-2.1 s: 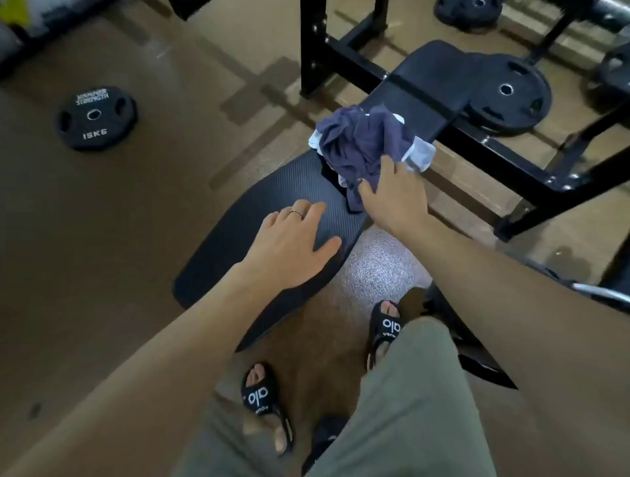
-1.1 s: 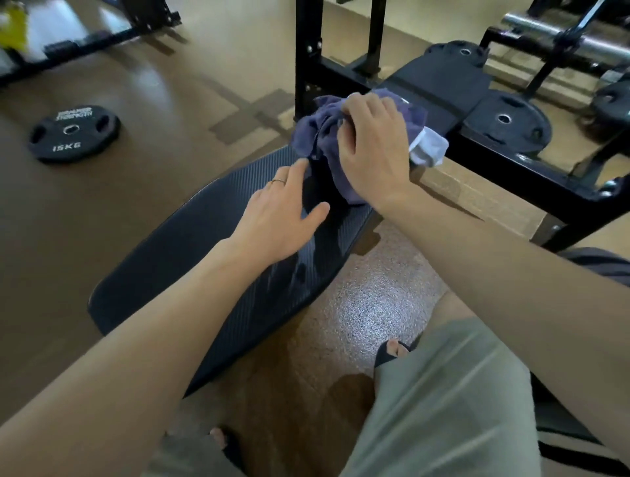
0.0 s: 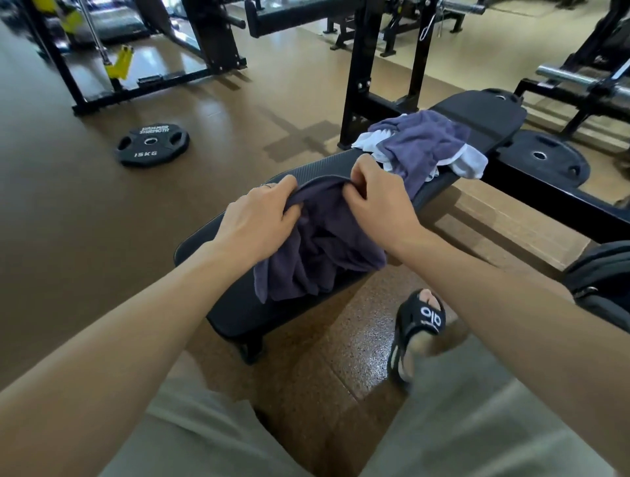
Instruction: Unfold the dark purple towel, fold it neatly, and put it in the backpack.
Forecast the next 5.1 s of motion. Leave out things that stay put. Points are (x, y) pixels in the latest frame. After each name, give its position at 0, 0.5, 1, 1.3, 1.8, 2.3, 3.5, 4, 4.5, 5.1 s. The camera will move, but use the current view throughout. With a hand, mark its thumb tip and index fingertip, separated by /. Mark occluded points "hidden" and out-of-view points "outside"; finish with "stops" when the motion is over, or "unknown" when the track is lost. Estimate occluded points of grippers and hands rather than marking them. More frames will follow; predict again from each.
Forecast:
dark purple towel: (317, 241) (312, 238) (311, 234) (320, 239) (320, 229) (314, 194) (299, 210) (302, 216) (305, 217) (311, 216)
left hand: (298, 200)/(288, 200) (290, 204)/(277, 195) (297, 183)/(299, 181) (315, 191)/(302, 202) (295, 202)/(289, 209) (259, 157)/(255, 160) (276, 188)/(257, 195) (285, 181)/(261, 189) (288, 184)/(282, 186) (290, 186)/(294, 177)
right hand: (351, 183)/(361, 188) (327, 183)/(336, 194) (327, 165)/(321, 165) (320, 168)/(315, 167) (338, 153)/(333, 152) (381, 128)/(380, 122) (323, 167)/(313, 166) (313, 197)/(299, 182) (304, 188)/(308, 185) (309, 175)/(306, 165)

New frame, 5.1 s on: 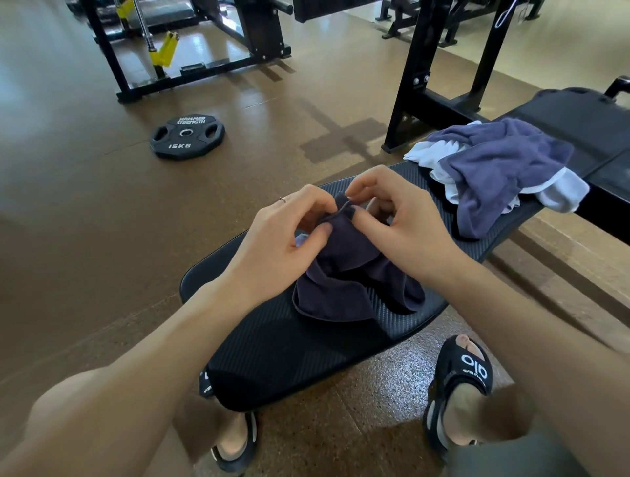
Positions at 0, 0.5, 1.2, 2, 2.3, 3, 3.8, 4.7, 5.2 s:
dark purple towel: (349, 268) (358, 259) (373, 228) (324, 248) (327, 219) (356, 172) (356, 129) (328, 144) (329, 273)
left hand: (325, 227)/(332, 217) (323, 243)/(317, 246) (277, 222)/(265, 235) (196, 184)/(206, 183) (191, 137)/(210, 135) (223, 96)/(219, 91) (192, 34)/(218, 25) (213, 212)/(230, 205) (241, 364)/(244, 368)
right hand: (353, 212)/(350, 199) (371, 193)/(357, 185) (492, 145)/(480, 134) (505, 143)/(500, 143) (519, 122)/(510, 120) (543, 85)/(538, 84) (533, 30)/(554, 8) (443, 183)/(448, 178) (444, 330)/(442, 327)

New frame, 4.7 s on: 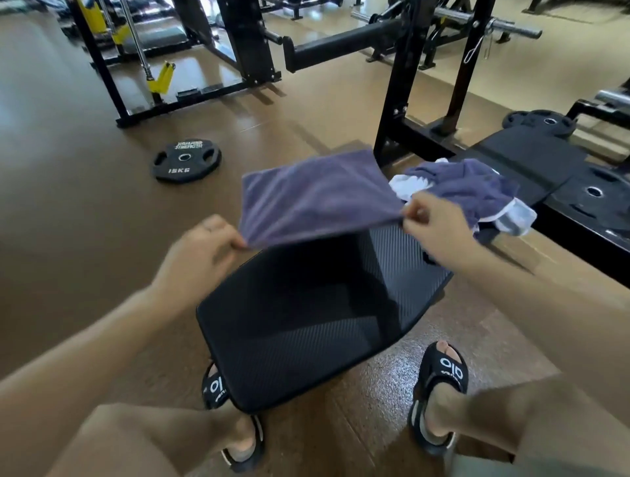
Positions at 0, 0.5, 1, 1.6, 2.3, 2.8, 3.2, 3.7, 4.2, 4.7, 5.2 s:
dark purple towel: (317, 199) (321, 296) (320, 296) (323, 291) (322, 292) (321, 295) stops
left hand: (228, 253)/(242, 248) (252, 374)/(254, 377) (282, 344)/(281, 322) (300, 372)/(303, 361) (302, 367)/(303, 361) (298, 369)/(301, 364) (306, 361)/(303, 358) (308, 308)/(299, 276) (303, 261)/(289, 239) (301, 253)/(297, 233) (314, 281)/(312, 256)
right hand: (407, 225)/(410, 222) (415, 340)/(413, 338) (381, 338)/(368, 323) (343, 355)/(334, 331) (368, 360)/(346, 342) (375, 361)/(346, 336) (339, 354)/(328, 321) (339, 302)/(343, 274) (334, 256)/(346, 232) (323, 259)/(324, 237) (326, 262)/(326, 240)

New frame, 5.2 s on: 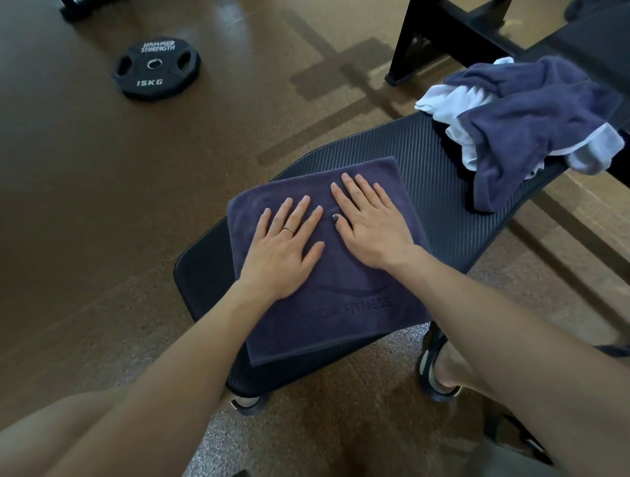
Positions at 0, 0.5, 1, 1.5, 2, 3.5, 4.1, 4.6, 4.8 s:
dark purple towel: (328, 258) (333, 259) (327, 259) (327, 263) (330, 262) (335, 283) (306, 282) (286, 277) (280, 275)
left hand: (322, 240)/(319, 205) (322, 245)/(304, 202) (320, 253)/(305, 210) (284, 302)/(268, 251) (333, 367)/(331, 325) (396, 195)/(415, 191) (278, 172)/(296, 173) (209, 208)/(217, 200) (208, 211)/(207, 198)
right hand: (338, 214)/(338, 183) (370, 183)/(371, 156) (343, 215)/(343, 182) (389, 274)/(394, 238) (430, 293)/(469, 266) (431, 309)/(432, 297) (383, 326)/(380, 316) (268, 352)/(264, 347) (257, 355)/(255, 345)

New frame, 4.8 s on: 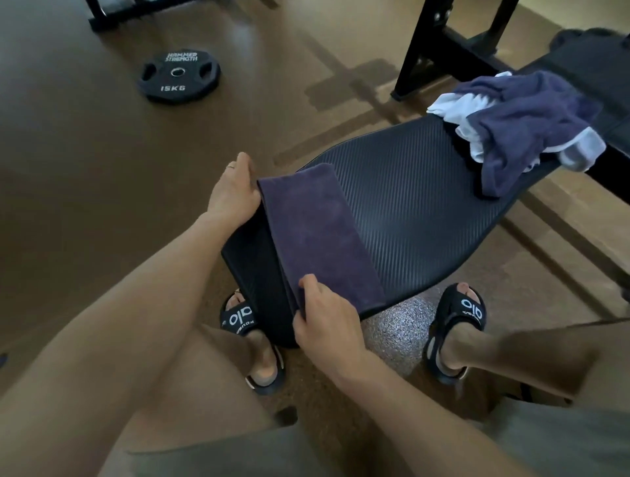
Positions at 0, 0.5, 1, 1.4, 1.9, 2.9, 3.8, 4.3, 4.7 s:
dark purple towel: (317, 241) (320, 241) (319, 241) (316, 247) (321, 248) (325, 245) stops
left hand: (251, 187)/(251, 175) (263, 183)/(264, 178) (266, 179)/(270, 174) (267, 182)/(256, 170) (267, 186)/(262, 172) (274, 183)/(274, 182) (290, 189)/(287, 177) (291, 186)/(291, 178) (293, 179)/(291, 177)
right hand: (301, 304)/(301, 294) (299, 302)/(298, 284) (297, 306)/(292, 283) (310, 234)/(314, 219) (316, 174)/(316, 171) (323, 169)/(330, 171) (340, 181)/(349, 179) (343, 172)/(349, 172) (353, 169)/(353, 173)

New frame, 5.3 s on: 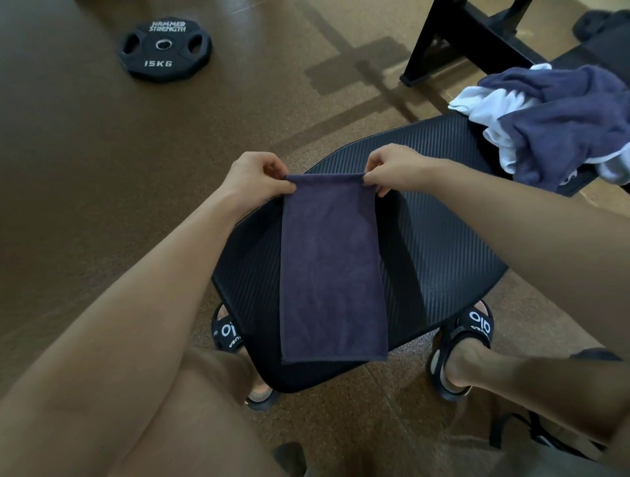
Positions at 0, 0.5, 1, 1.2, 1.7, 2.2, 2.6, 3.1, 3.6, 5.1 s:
dark purple towel: (332, 266) (330, 265) (331, 264) (332, 267) (333, 272) (336, 273) (339, 265) (336, 282) (335, 274) (332, 269)
left hand: (291, 189)/(287, 182) (289, 187)/(286, 182) (287, 189)/(281, 182) (292, 195)/(284, 156) (315, 298)/(314, 256) (320, 365)/(315, 323) (330, 355)/(324, 325) (288, 364)/(299, 358) (293, 299)/(294, 304) (311, 342)/(310, 305)
right hand: (366, 179)/(366, 182) (309, 262)/(315, 219) (342, 301)/(349, 259) (336, 306)/(344, 258) (336, 340)/(343, 282) (375, 358)/(357, 305) (378, 327)/(366, 315) (387, 355)/(372, 334) (381, 295)/(386, 318) (374, 321)/(367, 301)

